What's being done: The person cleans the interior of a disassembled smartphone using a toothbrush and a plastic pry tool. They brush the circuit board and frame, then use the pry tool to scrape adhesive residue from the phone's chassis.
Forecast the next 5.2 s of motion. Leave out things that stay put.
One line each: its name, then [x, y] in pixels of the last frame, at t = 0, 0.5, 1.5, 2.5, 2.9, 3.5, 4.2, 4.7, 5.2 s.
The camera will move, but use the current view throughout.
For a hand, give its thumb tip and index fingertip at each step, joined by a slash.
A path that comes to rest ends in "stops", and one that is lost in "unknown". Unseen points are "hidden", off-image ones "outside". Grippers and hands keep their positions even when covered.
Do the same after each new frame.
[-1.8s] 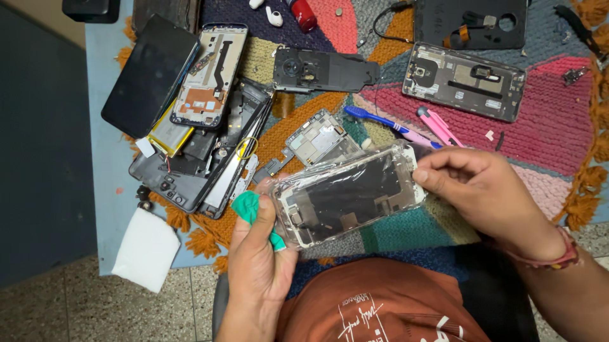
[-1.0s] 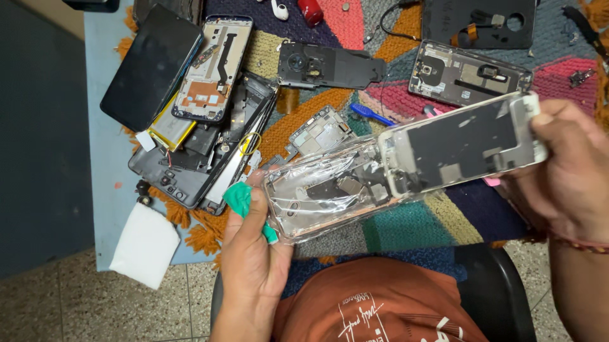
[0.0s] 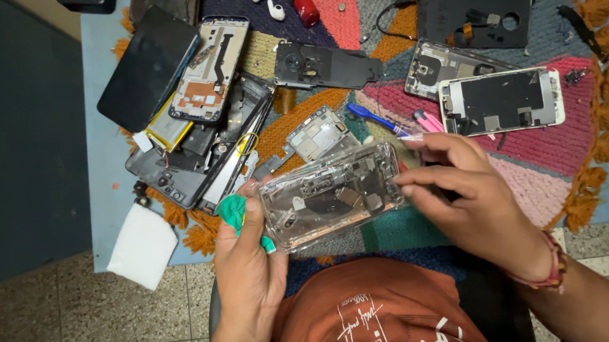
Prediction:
phone housing in clear plastic bag: [328, 198] [324, 203] [334, 212] [325, 212] [259, 210] [259, 208] [371, 6] [422, 11] [422, 11]
narrow logic board: [324, 181] hidden hidden hidden [374, 138] [338, 166] stops
small black flex cable: hidden hidden hidden hidden [419, 163] [378, 181] stops
left hand: [251, 201]/[256, 182] [248, 214]/[254, 197] [303, 249]/[290, 223] [276, 238]/[267, 208] [214, 236]/[206, 209] [210, 235]/[208, 203] [288, 213]/[279, 188] [324, 189]/[316, 161] [327, 193]/[321, 169]
right hand: [413, 196]/[402, 182] [386, 201]/[387, 182] [385, 197]/[391, 175] [404, 186]/[402, 184] [424, 155]/[416, 158] [399, 183]/[391, 172] outside [426, 127]/[427, 105] [378, 197]/[381, 174]

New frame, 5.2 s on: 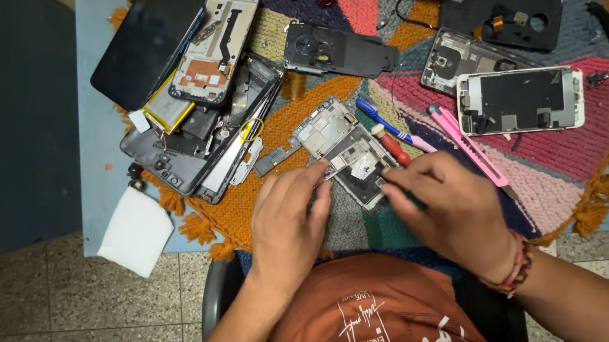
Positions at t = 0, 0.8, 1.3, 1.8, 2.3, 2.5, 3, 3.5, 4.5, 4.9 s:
narrow logic board: [344, 160] [343, 161] [348, 177] [346, 188] [362, 178] [359, 175] [359, 170] stops
gray metal phone midframe: [346, 154] [346, 154] [346, 154] [360, 144] [352, 171] stops
blue and pink toothbrush: [417, 142] [417, 142] [417, 142] [417, 142] [417, 142] [425, 126] [434, 134] [430, 147] [421, 200] [426, 195]
red screwdriver: [398, 154] [398, 154] [398, 154] [411, 134] [411, 124] stops
small black flex cable: [383, 178] [417, 117] stops
left hand: [330, 186]/[325, 161] [333, 193]/[322, 177] [326, 201]/[317, 193] [317, 207]/[313, 197] [346, 196]/[338, 185] [349, 199]/[340, 183] [345, 221]/[332, 193] [339, 215]/[333, 190] stops
right hand: [382, 192]/[387, 169] [451, 133]/[460, 110] [408, 190]/[420, 158] [391, 204]/[397, 150] [421, 186]/[409, 171] [430, 166]/[434, 140] [446, 161]/[443, 137] [455, 148]/[458, 130] [447, 235]/[430, 205] [448, 232]/[430, 206]

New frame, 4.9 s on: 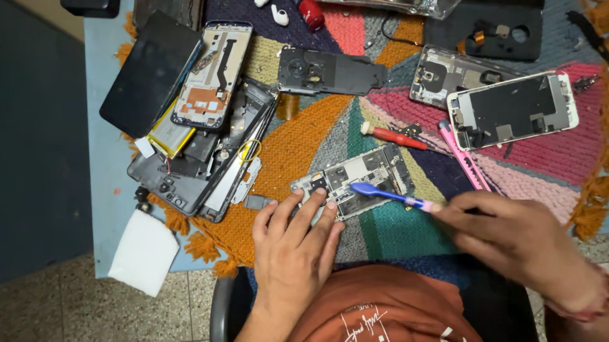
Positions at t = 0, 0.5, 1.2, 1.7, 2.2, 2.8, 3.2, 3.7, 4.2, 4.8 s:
narrow logic board: [360, 182] [360, 182] [360, 182] [360, 182] [360, 182] [360, 182] [360, 182] [360, 182] [343, 181] [345, 168]
gray metal phone midframe: [351, 181] [351, 181] [351, 181] [351, 181] [351, 181] [351, 181] [351, 181] [351, 181] [339, 182] [340, 176]
blue and pink toothbrush: [426, 205] [422, 201] [396, 231] [433, 207] [424, 212] [440, 181] [422, 131] [460, 61] [424, 186] [401, 215]
red screwdriver: [405, 141] [405, 141] [405, 141] [405, 141] [405, 141] [405, 141] [404, 136] [428, 58] [432, 52] [432, 52]
left hand: [339, 228]/[331, 207] [339, 227]/[331, 204] [340, 226]/[331, 202] [340, 226]/[332, 203] [338, 226]/[332, 202] [341, 226]/[329, 203] [342, 226]/[330, 204] [340, 226]/[323, 203] [344, 224]/[311, 197] [344, 227]/[328, 202]
right hand: [451, 241]/[432, 216] [453, 230]/[426, 210] [430, 251]/[406, 226] [445, 248]/[425, 221] [445, 253]/[428, 232] [453, 213]/[447, 180] [426, 158]/[437, 134] [449, 100]/[461, 73] [443, 217]/[432, 183] [430, 236]/[398, 212]

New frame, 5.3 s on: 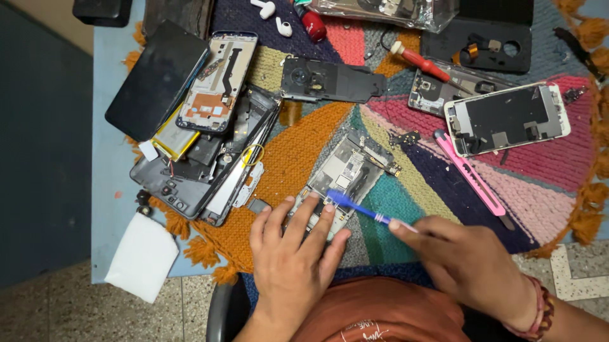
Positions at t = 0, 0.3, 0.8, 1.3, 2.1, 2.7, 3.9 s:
blue and pink toothbrush: [397, 224] [395, 226] [396, 220] [397, 221] [449, 167] [398, 159] [393, 153]
right hand: [425, 239]/[397, 212] [424, 240]/[394, 214] [428, 235]/[400, 209] [428, 237]/[399, 211] [433, 201]/[443, 168] [397, 181]/[403, 161] [394, 178]/[402, 157]

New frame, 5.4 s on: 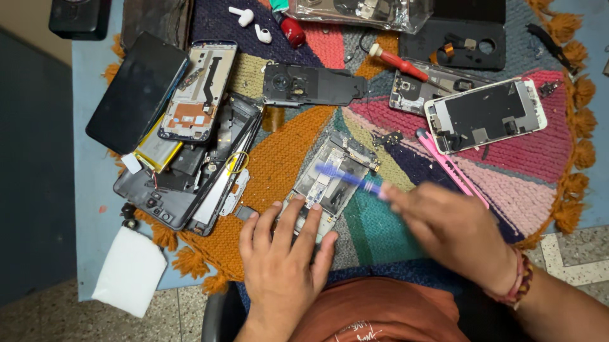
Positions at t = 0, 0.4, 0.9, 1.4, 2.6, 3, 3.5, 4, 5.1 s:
blue and pink toothbrush: [383, 192] [383, 199] [388, 188] [379, 205] [379, 205] [389, 187] [378, 212] [374, 215] [381, 201]

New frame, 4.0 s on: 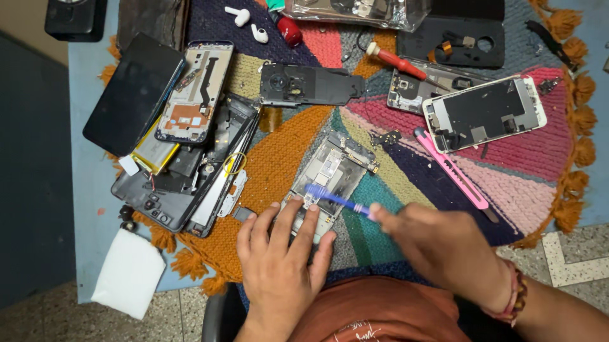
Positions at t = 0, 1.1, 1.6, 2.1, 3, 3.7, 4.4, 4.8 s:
blue and pink toothbrush: [373, 214] [379, 200] [385, 188] [375, 210] [372, 212] [383, 190] [371, 212] [375, 206]

